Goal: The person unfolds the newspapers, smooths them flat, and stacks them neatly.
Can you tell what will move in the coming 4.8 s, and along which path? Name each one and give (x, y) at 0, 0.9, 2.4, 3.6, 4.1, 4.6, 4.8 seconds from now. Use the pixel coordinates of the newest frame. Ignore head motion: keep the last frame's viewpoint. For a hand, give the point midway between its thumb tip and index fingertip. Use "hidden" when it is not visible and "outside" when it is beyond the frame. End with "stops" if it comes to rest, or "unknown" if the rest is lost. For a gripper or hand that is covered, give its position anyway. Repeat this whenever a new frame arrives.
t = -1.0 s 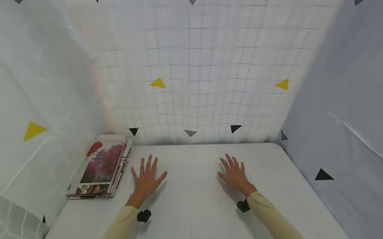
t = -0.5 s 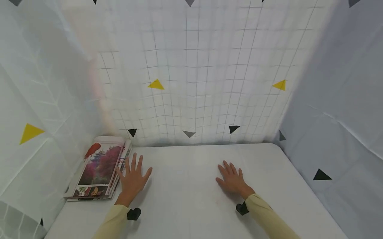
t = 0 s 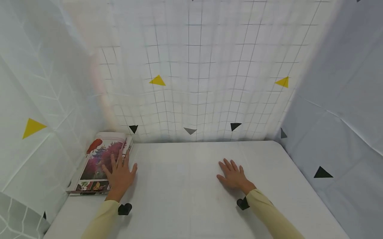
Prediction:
newspaper with pink flower photos: (100, 163) (100, 164) (103, 164) (135, 166) (147, 167) stops
left hand: (135, 158) (116, 165) (123, 163) (155, 168) (166, 168) (160, 169) (153, 171)

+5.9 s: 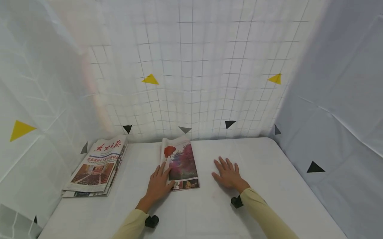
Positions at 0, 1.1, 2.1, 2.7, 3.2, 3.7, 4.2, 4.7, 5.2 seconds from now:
newspaper with pink flower photos: (180, 165) (186, 164) (185, 164) (183, 164) (183, 164) (183, 164) (182, 165) (184, 165) (187, 165)
left hand: (175, 174) (181, 172) (187, 173) (183, 167) (186, 169) (190, 171) (188, 170) (177, 173) (175, 173)

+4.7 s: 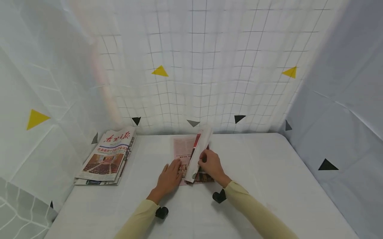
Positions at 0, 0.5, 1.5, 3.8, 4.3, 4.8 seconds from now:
newspaper with pink flower photos: (193, 159) (196, 159) (202, 158) (201, 155) (198, 167) (202, 175)
right hand: (204, 160) (220, 151) (240, 156) (239, 149) (243, 149) (237, 160)

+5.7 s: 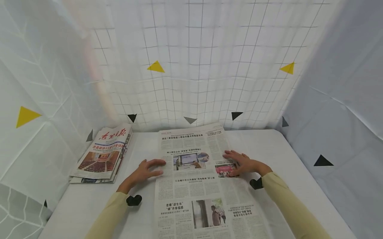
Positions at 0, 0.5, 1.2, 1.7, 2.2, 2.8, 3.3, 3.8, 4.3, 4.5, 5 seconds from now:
left hand: (168, 168) (169, 167) (166, 162) (168, 163) (169, 164) (172, 161) (169, 164) (172, 165) (173, 164) (173, 161) (168, 160)
right hand: (230, 164) (228, 163) (220, 163) (198, 167) unknown

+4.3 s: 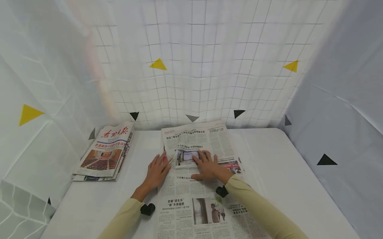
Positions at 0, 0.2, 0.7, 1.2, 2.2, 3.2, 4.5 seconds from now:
left hand: (175, 162) (176, 160) (171, 158) (164, 159) (172, 158) (169, 162) (162, 163)
right hand: (195, 166) (190, 163) (183, 162) (181, 165) (174, 163) (182, 164) (236, 147)

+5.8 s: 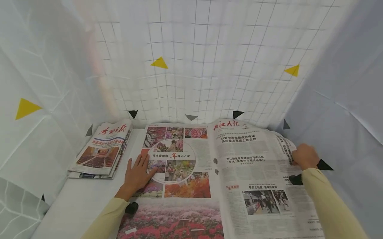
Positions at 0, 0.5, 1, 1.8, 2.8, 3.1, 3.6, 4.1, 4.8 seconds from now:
folded newspaper with red masthead and assembly hall photo: (102, 149) (102, 149) (102, 149) (102, 149) (108, 147) (120, 148) (139, 147) (155, 149) (163, 150)
left hand: (156, 162) (156, 162) (159, 163) (152, 160) (123, 155) (135, 154) (154, 158) (170, 160) (164, 168)
right hand: (300, 157) (254, 134) (226, 157) (239, 158) (239, 158) unknown

